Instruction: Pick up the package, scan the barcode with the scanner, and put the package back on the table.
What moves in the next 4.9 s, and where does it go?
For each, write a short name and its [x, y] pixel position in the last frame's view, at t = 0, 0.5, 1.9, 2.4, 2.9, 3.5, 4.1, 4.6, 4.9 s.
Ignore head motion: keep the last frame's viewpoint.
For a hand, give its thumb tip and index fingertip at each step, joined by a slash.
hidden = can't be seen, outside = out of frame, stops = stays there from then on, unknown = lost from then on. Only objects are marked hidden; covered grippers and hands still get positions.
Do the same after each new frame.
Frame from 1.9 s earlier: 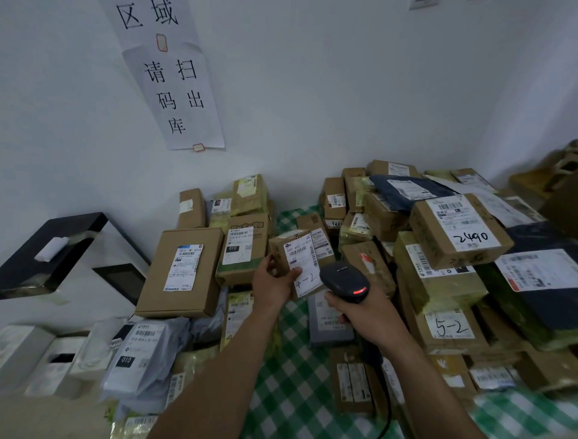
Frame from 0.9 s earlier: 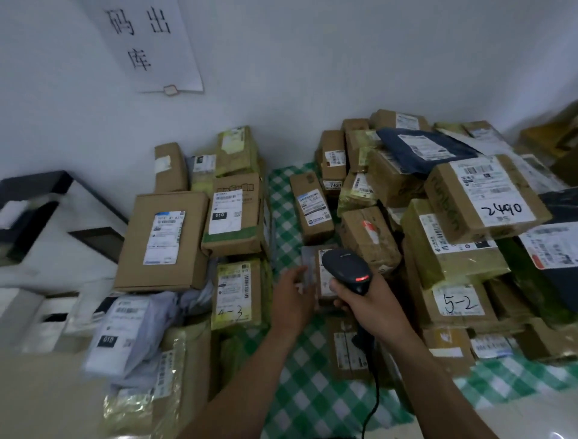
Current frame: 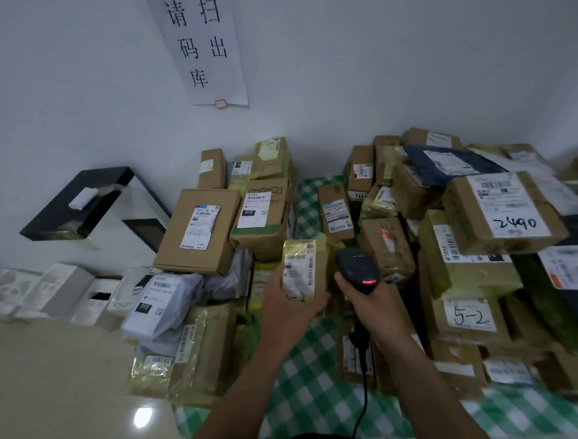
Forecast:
black barcode scanner: [358, 270] [382, 259] [337, 276] [374, 272] [367, 293] [339, 295] [341, 294] [360, 276] [385, 268]
yellow-taped box marked 4-3: [305, 270] [327, 272] [290, 225] [318, 275] [353, 344] [345, 344] stops
small bright yellow-taped box: [263, 288] [263, 288] [263, 288] [263, 288] [263, 288] [262, 278] [271, 281] [289, 303] [312, 281]
left hand: [327, 297]/[298, 267] [317, 271]/[300, 252] [300, 206]/[286, 188] [312, 262]/[301, 255] [340, 333]/[335, 329] [286, 292]/[262, 279] [303, 303]/[262, 270] [290, 333]/[296, 268] [307, 296]/[270, 244]
right hand: [336, 274]/[345, 265] [352, 277]/[358, 258] [321, 293]/[331, 276] [350, 283]/[360, 271] [347, 305]/[358, 296] [322, 311]/[329, 300] [325, 308]/[331, 298] [330, 288]/[343, 269] [346, 273]/[361, 260]

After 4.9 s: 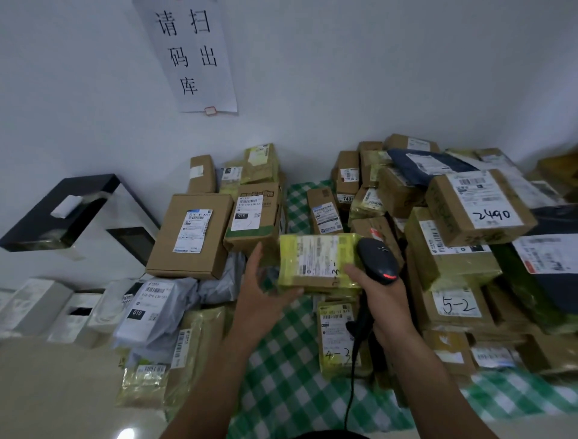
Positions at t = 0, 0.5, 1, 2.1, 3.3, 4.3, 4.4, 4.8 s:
black barcode scanner: [377, 261] [365, 259] [324, 272] [326, 273] [358, 272] [341, 260] [346, 260] [375, 250]
small bright yellow-taped box: [320, 262] [291, 243] [272, 234] [272, 234] [325, 227] [338, 236] stops
brown box with green stripe: [254, 216] [254, 216] [254, 216] [254, 216] [254, 216] [263, 203] [273, 199] [328, 224]
left hand: [305, 290]/[266, 242] [303, 261]/[248, 233] [274, 247]/[250, 218] [271, 251]/[242, 216] [348, 277]/[337, 256] [289, 228]/[242, 205] [298, 234]/[251, 207] [347, 286]/[304, 242]
right hand: [342, 266]/[355, 255] [338, 262]/[348, 254] [307, 290]/[315, 271] [310, 290]/[316, 275] [338, 283]/[345, 274] [322, 270]/[330, 257] [327, 267]/[334, 257] [342, 254]/[356, 240]

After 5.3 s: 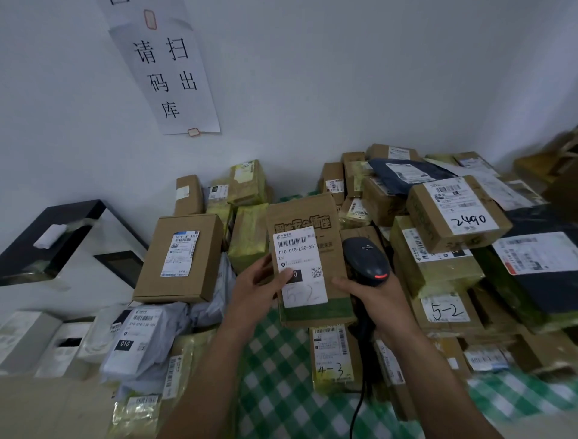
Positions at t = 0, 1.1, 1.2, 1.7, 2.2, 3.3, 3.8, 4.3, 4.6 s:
black barcode scanner: [366, 261] [312, 274] [311, 274] [327, 261] [337, 227] [320, 230] [317, 243] [310, 254] [302, 262]
brown box with green stripe: [309, 262] [273, 239] [273, 238] [270, 227] [296, 201] [306, 224] stops
large yellow-taped box labeled 070: [249, 235] [249, 235] [249, 235] [249, 235] [249, 235] [250, 236] [253, 235] [261, 246] [257, 262]
left hand: [289, 272]/[281, 256] [276, 259]/[257, 239] [276, 259]/[255, 238] [272, 243]/[251, 224] [289, 209]/[286, 201] [282, 235]/[261, 219] [273, 241]/[237, 230] [260, 271]/[228, 243] [262, 300]/[239, 259]
right hand: [334, 285]/[345, 257] [295, 290]/[298, 277] [295, 290]/[297, 276] [310, 274]/[315, 261] [321, 236]/[324, 232] [305, 240]/[308, 235] [300, 254]/[303, 251] [289, 260]/[300, 247] [278, 272]/[292, 255]

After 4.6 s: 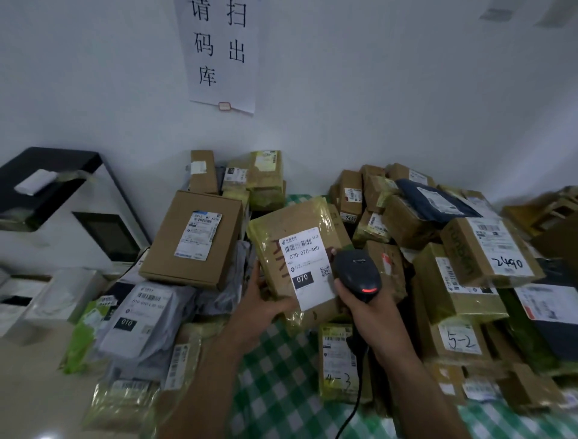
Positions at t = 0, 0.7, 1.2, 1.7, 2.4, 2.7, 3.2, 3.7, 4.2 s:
black barcode scanner: [357, 274] [341, 264] [339, 264] [338, 264] [324, 303] [339, 321] [338, 337] [313, 333] [294, 336]
large yellow-taped box labeled 070: [298, 262] [295, 228] [288, 230] [284, 230] [275, 307] [286, 335] [293, 364] [295, 371] [295, 371]
tape-wrapped brown box with label over its edge: [188, 367] [188, 367] [188, 367] [188, 367] [188, 367] [188, 367] [188, 367] [188, 367] [202, 373]
left hand: [303, 304]/[278, 256] [304, 245]/[270, 215] [295, 248]/[261, 217] [290, 248]/[257, 219] [299, 315]/[236, 289] [313, 332]/[254, 297] [322, 366]/[273, 317] [288, 348]/[270, 326] [234, 368]/[187, 329]
right hand: [334, 280]/[343, 264] [320, 275]/[328, 252] [320, 273]/[326, 257] [318, 273]/[324, 258] [307, 313]/[311, 296] [321, 329]/[324, 318] [319, 346]/[324, 333] [296, 347]/[301, 330] [275, 346]/[282, 333]

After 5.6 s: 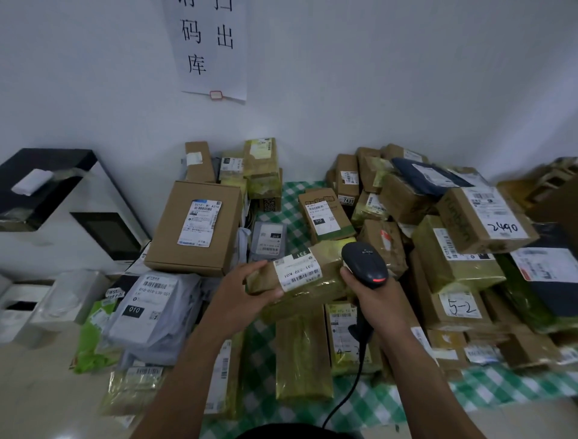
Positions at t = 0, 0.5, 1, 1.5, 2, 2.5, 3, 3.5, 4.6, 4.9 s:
black barcode scanner: [364, 264] [329, 272] [331, 274] [360, 266] [374, 274] [345, 247] [351, 248] [351, 245] [386, 235] [381, 234]
tape-wrapped brown box with label over its edge: [303, 278] [288, 246] [288, 246] [325, 247] [352, 249] [344, 240] stops
small gray plastic mailer: [269, 242] [269, 242] [269, 242] [269, 242] [269, 242] [272, 219] [275, 220] [291, 229] [336, 223] [322, 216]
left hand: [282, 293]/[268, 260] [283, 252]/[262, 241] [282, 250]/[262, 239] [306, 257]/[305, 257] [344, 266]/[340, 262] [291, 254]/[276, 248] [290, 257]/[261, 241] [279, 259]/[283, 252] [309, 227]/[299, 216] [306, 221]/[290, 204]
right hand: [343, 271]/[351, 263] [310, 289]/[324, 266] [311, 290]/[325, 265] [337, 280]/[350, 261] [351, 287]/[361, 270] [327, 259]/[337, 246] [334, 254]/[349, 247] [331, 249]/[347, 245] [358, 249]/[363, 234] [357, 243]/[370, 226]

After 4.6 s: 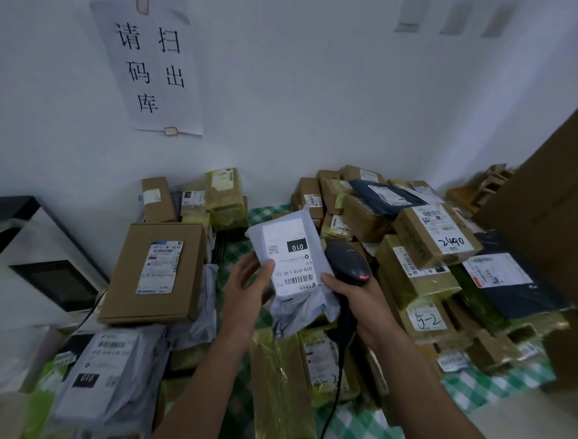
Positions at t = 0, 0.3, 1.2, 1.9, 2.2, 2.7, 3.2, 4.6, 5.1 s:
black barcode scanner: [348, 263] [343, 264] [305, 285] [307, 253] [310, 253] [313, 254] [317, 264] [214, 319] [214, 309]
small gray plastic mailer: [292, 270] [279, 259] [255, 235] [254, 200] [284, 213] [293, 225] stops
flat brown box with blue-white label: [155, 271] [155, 271] [155, 271] [155, 271] [155, 271] [155, 271] [155, 271] [156, 267] [170, 266]
left hand: [273, 264]/[262, 253] [269, 257]/[252, 241] [254, 237]/[228, 221] [245, 197]/[231, 190] [272, 208]/[272, 206] [292, 243]/[285, 234] [276, 253]/[279, 250] [198, 295]/[117, 263] [197, 299]/[136, 262]
right hand: [323, 280]/[327, 263] [321, 275]/[331, 257] [287, 302]/[295, 286] [292, 264]/[297, 250] [295, 261]/[301, 251] [300, 261]/[305, 253] [304, 276]/[306, 269] [185, 332]/[195, 341] [189, 322]/[199, 313]

